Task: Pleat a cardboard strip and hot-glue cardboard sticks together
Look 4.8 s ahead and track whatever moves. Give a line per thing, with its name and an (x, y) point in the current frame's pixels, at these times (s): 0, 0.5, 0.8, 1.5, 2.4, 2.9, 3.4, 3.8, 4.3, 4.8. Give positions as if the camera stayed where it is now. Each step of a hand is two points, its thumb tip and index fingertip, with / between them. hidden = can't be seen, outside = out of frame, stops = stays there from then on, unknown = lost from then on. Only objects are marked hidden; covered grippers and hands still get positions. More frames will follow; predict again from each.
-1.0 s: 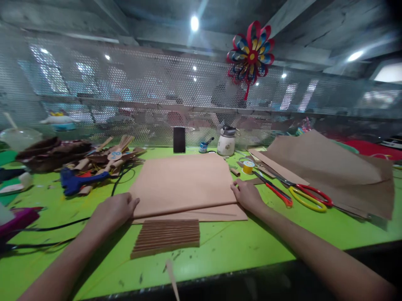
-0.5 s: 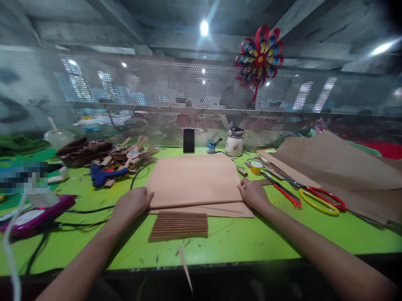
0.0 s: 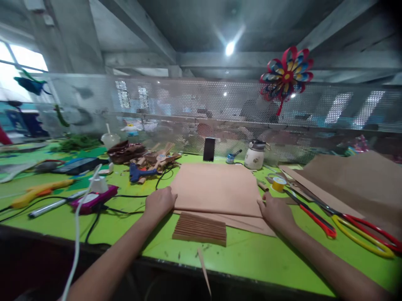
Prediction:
tan cardboard sheet with folded edge: (215, 187) (214, 187) (214, 186) (216, 186) (214, 187) (211, 190) (204, 187) (207, 185) (211, 183) (212, 184)
left hand: (162, 196)/(157, 198) (165, 195)/(166, 199) (167, 196)/(169, 200) (189, 201)/(185, 205) (219, 237)/(206, 221) (217, 236)/(206, 216) unknown
right hand: (249, 202)/(253, 202) (234, 205)/(228, 206) (213, 213)/(211, 212) unknown

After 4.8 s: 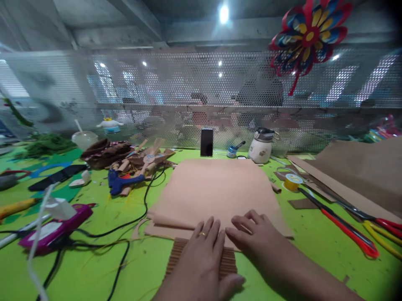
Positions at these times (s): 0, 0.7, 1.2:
left hand: (227, 285)/(216, 233) (228, 271)/(215, 231) (230, 271)/(216, 233)
right hand: (226, 247)/(214, 236) (238, 250)/(224, 236) (289, 258)/(264, 235)

